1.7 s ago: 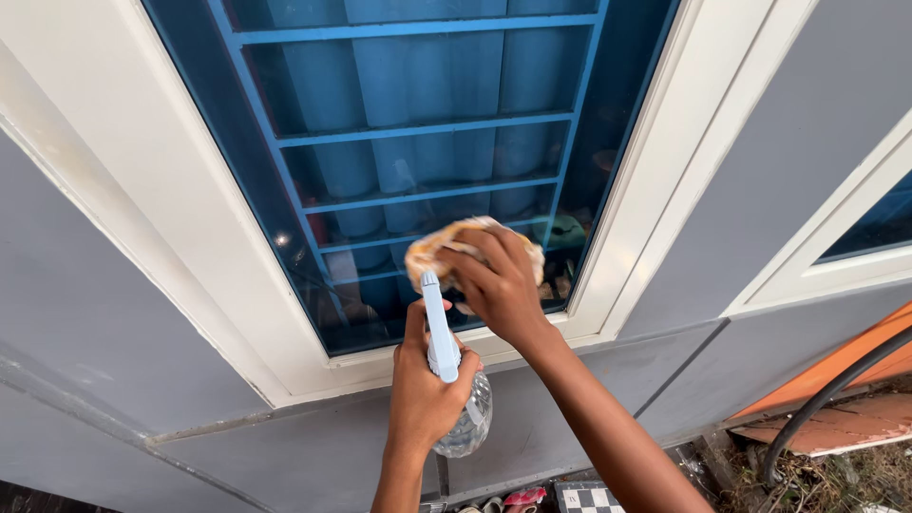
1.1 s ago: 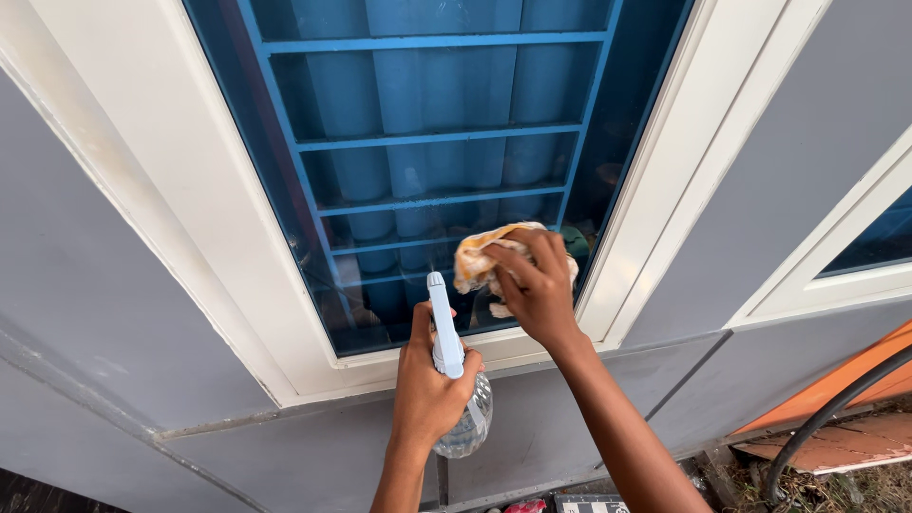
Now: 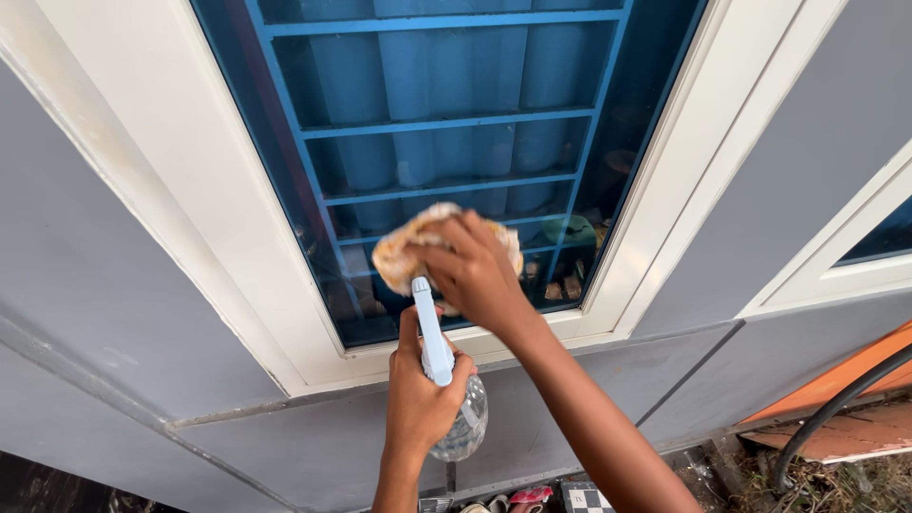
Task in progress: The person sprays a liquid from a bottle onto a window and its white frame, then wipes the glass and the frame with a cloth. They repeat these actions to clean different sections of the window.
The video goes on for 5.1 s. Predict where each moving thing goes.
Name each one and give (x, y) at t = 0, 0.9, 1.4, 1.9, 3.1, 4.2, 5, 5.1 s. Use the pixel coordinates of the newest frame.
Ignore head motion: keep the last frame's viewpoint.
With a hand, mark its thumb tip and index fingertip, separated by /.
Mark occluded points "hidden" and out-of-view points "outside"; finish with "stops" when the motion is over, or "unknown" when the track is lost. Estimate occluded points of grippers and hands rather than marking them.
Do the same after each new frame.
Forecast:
clear spray bottle with pale blue trigger head: (446, 385) (427, 388) (406, 392) (396, 403) (407, 400) (391, 420) (372, 429) (371, 430)
white and orange striped cloth: (442, 249) (472, 222) (471, 241) (444, 253) (453, 243) (423, 244) (360, 268) (386, 285)
left hand: (464, 352)/(442, 309) (443, 358)/(422, 316) (421, 364)/(397, 321) (412, 372)/(387, 329) (424, 370)/(398, 327) (406, 388)/(381, 344) (389, 394)/(365, 351) (386, 395)/(360, 352)
right hand: (427, 266)/(408, 246) (471, 226)/(463, 203) (475, 244)/(467, 222) (443, 254)/(435, 233) (453, 246)/(442, 224) (416, 247)/(403, 228) (349, 305)/(318, 274) (375, 312)/(347, 293)

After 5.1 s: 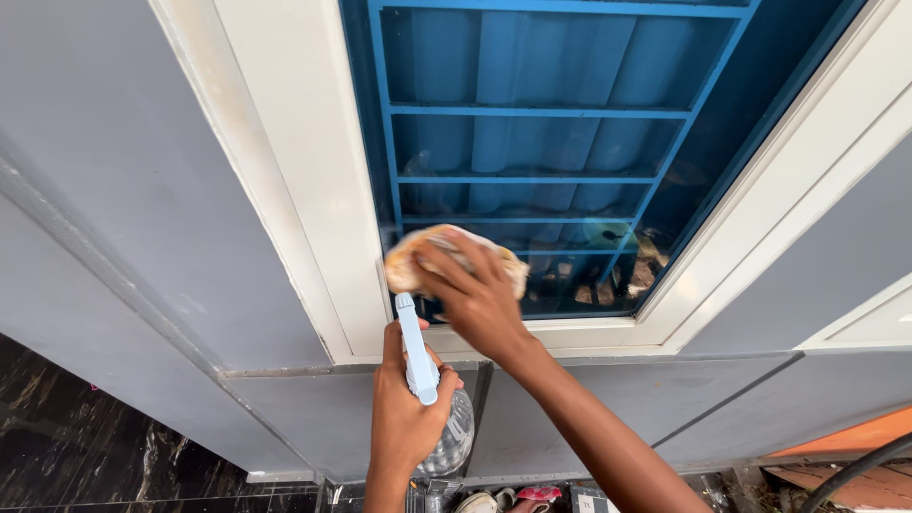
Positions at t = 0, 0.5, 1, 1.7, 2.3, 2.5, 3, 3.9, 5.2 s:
clear spray bottle with pale blue trigger head: (433, 400) (428, 406) (421, 412) (426, 416) (412, 419) (411, 420) (415, 426) (442, 447) (451, 452)
white and orange striped cloth: (452, 262) (455, 285) (453, 277) (437, 257) (430, 302) (449, 301) (452, 324) (441, 294) (465, 335)
left hand: (450, 369)/(427, 324) (442, 373)/(421, 331) (435, 381)/(416, 345) (441, 392)/(421, 351) (426, 390)/(406, 351) (427, 392)/(405, 351) (429, 397)/(408, 360) (455, 421)/(436, 380) (462, 424)/(444, 387)
right hand: (437, 288)/(415, 265) (451, 308)/(420, 291) (442, 294)/(418, 280) (425, 277)/(400, 260) (428, 326)/(391, 306) (443, 341)/(425, 298) (442, 351)/(427, 319) (431, 327)/(413, 286) (447, 356)/(427, 327)

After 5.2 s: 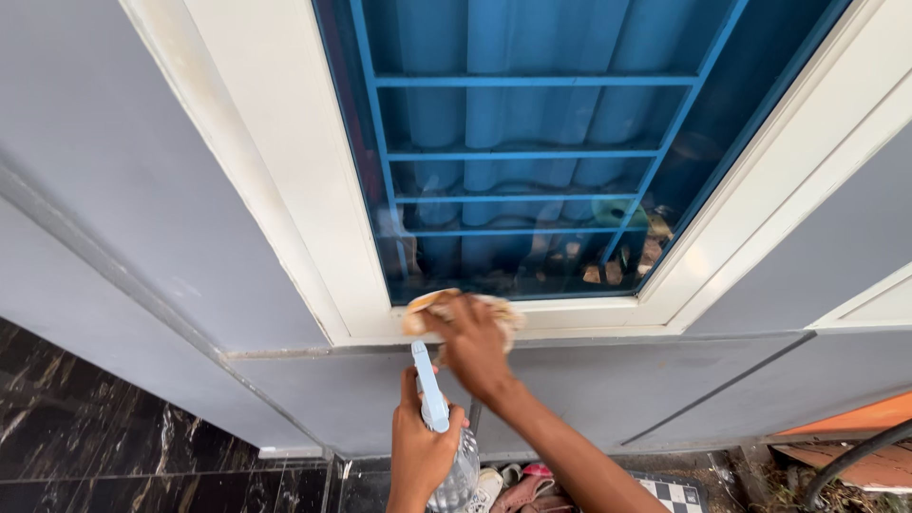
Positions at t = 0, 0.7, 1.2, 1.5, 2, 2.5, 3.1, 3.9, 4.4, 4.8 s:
clear spray bottle with pale blue trigger head: (443, 433) (503, 431) (500, 424) (478, 420) (447, 418) (434, 413) (444, 419) (509, 409) (502, 423) (512, 428)
white and orange striped cloth: (460, 318) (565, 320) (502, 291) (508, 289) (483, 290) (476, 267) (520, 295) (590, 295) (531, 303) (539, 285)
left hand: (454, 406)/(437, 370) (518, 412)/(503, 374) (517, 406)/(499, 361) (489, 400)/(471, 350) (457, 394)/(438, 350) (445, 386)/(427, 343) (458, 391)/(439, 348) (523, 393)/(503, 339) (515, 407)/(501, 364) (528, 407)/(511, 361)
right hand: (442, 339)/(422, 309) (570, 330)/(561, 302) (501, 299)/(493, 279) (509, 292)/(508, 272) (483, 297)/(482, 273) (475, 275)/(471, 254) (524, 291)/(537, 279) (603, 287)/(622, 275) (519, 304)/(512, 296) (533, 290)/(524, 273)

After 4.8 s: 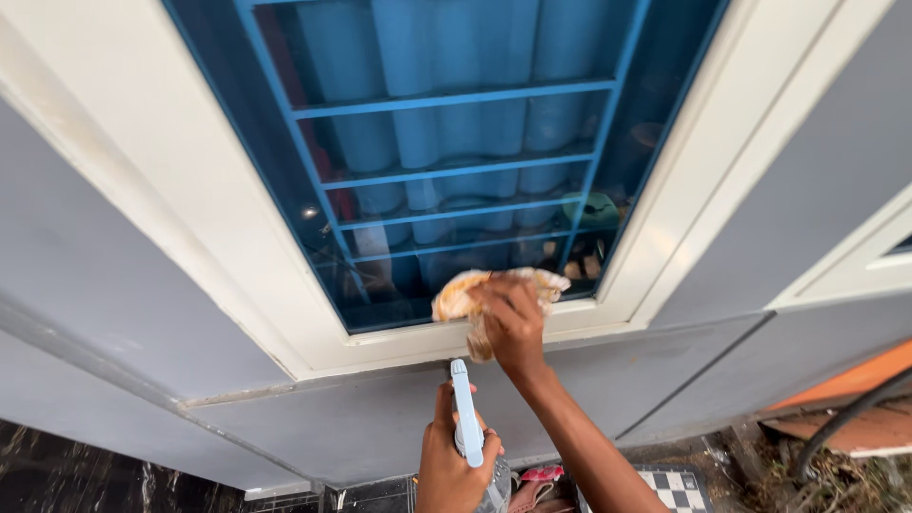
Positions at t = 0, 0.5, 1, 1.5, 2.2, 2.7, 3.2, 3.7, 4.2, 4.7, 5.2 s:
clear spray bottle with pale blue trigger head: (476, 456) (504, 452) (546, 445) (565, 451) (556, 451) (556, 452) (549, 446) (543, 439) (535, 434) (501, 433) (493, 431)
white and orange striped cloth: (494, 302) (533, 293) (603, 331) (615, 325) (604, 286) (593, 296) (588, 306) (571, 329) (568, 289) (547, 284) (536, 301)
left hand: (491, 431)/(471, 385) (517, 424)/(499, 377) (561, 426)/(540, 376) (577, 433)/(561, 383) (567, 430)/(549, 376) (571, 428)/(550, 378) (565, 424)/(545, 373) (559, 418)/(541, 363) (550, 412)/(532, 366) (514, 410)/(496, 362) (507, 407)/(488, 359)
right hand: (490, 307)/(476, 292) (538, 294)/(538, 273) (626, 326)/(633, 308) (634, 318)/(646, 302) (613, 286)/(621, 267) (608, 291)/(613, 274) (601, 303)/(611, 283) (583, 323)/(589, 303) (584, 280)/(594, 263) (562, 275)/(575, 258) (549, 294)/(557, 274)

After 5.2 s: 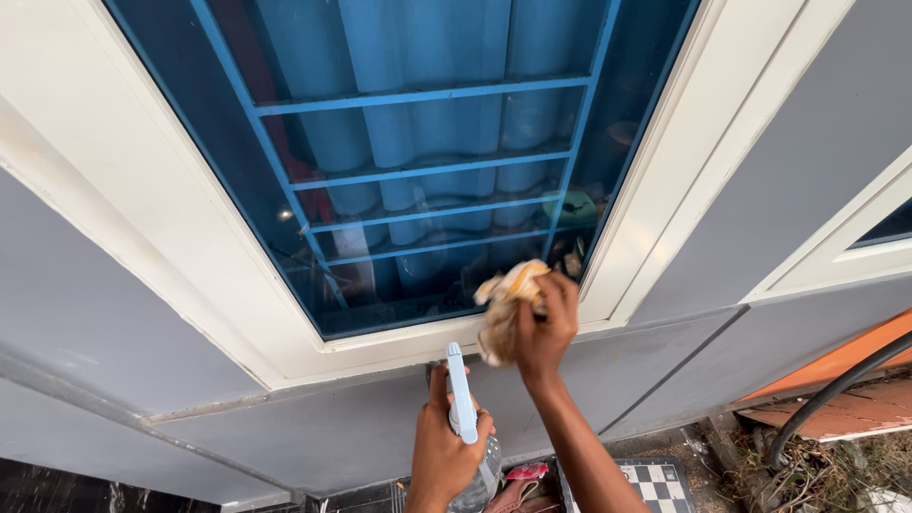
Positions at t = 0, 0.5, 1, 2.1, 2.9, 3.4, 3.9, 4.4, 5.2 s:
clear spray bottle with pale blue trigger head: (470, 440) (458, 445) (442, 466) (386, 475) (322, 496) (316, 511) outside (403, 509) (500, 501)
white and orange striped cloth: (512, 305) (484, 322) (459, 332) (424, 310) (323, 300) (334, 292) (376, 399) (424, 455) (444, 503)
left hand: (484, 414)/(463, 365) (475, 417)/(454, 372) (458, 432)/(433, 390) (401, 440)/(378, 400) (335, 458)/(307, 417) (331, 468)/(305, 429) (352, 472)/(326, 433) (431, 486)/(404, 431) outside/(478, 456)
right hand: (524, 297)/(532, 277) (499, 315)/(505, 292) (465, 328)/(455, 306) (434, 298)/(431, 278) (315, 299)/(292, 283) (331, 288)/(310, 270) (383, 400)/(381, 369) (430, 463)/(414, 422) (466, 486)/(453, 447)

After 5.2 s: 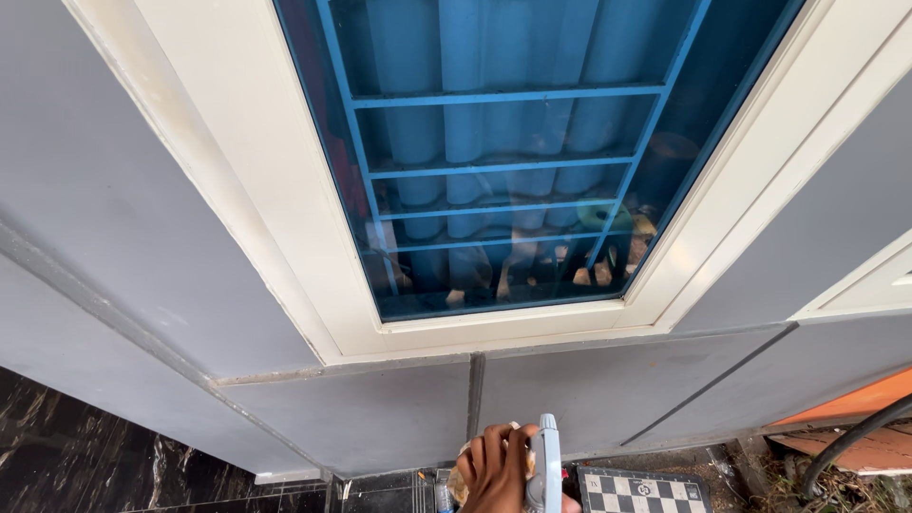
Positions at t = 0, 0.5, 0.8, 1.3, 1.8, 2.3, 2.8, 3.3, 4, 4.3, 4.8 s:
clear spray bottle with pale blue trigger head: (546, 473) (560, 481) (534, 493) (547, 481) (616, 456) (684, 447) (683, 442) (690, 416) (705, 412) (695, 414) (705, 392)
white and orange striped cloth: (492, 470) (508, 463) (480, 481) (503, 466) (543, 447) (568, 426) (535, 338) (605, 230) (602, 226) (600, 146) (601, 157)
left hand: (557, 496)/(524, 431) (509, 472)/(510, 438) (487, 459)/(500, 442) (509, 450)/(516, 436) (556, 440)/(554, 426) (581, 422)/(570, 405) (558, 369)/(516, 333) (640, 273)/(635, 220) (623, 247)/(643, 207) (655, 185)/(642, 138) (638, 193)/(651, 147)
right hand: (517, 454)/(502, 420) (515, 468)/(507, 435) (525, 483)/(523, 451) (533, 487)/(543, 441) (592, 473)/(584, 398) (654, 455)/(657, 381) (660, 439)/(666, 377) (669, 416)/(674, 362) (680, 412)/(684, 356) (673, 410)/(677, 354) (684, 395)/(685, 337)

